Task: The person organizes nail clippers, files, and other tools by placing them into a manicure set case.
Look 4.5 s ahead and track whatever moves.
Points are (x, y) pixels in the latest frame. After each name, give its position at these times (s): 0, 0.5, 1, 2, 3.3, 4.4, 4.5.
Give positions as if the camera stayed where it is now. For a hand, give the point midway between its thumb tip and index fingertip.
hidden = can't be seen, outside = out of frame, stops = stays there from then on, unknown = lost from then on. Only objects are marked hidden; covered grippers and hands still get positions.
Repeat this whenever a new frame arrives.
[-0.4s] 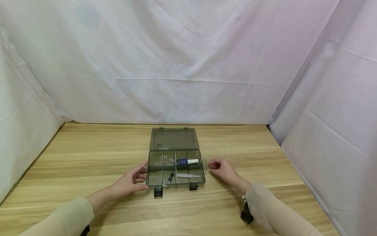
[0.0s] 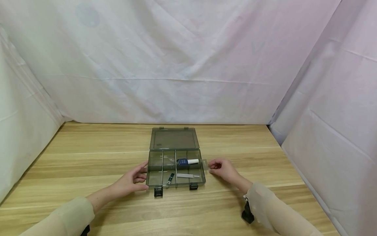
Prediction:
clear artificial nail tip: hidden (209, 165) (210, 162) (210, 156) (203, 153) (194, 151) (194, 151)
right hand: (209, 170) (211, 169) (212, 167) (213, 160) (206, 156) (197, 153) (196, 153)

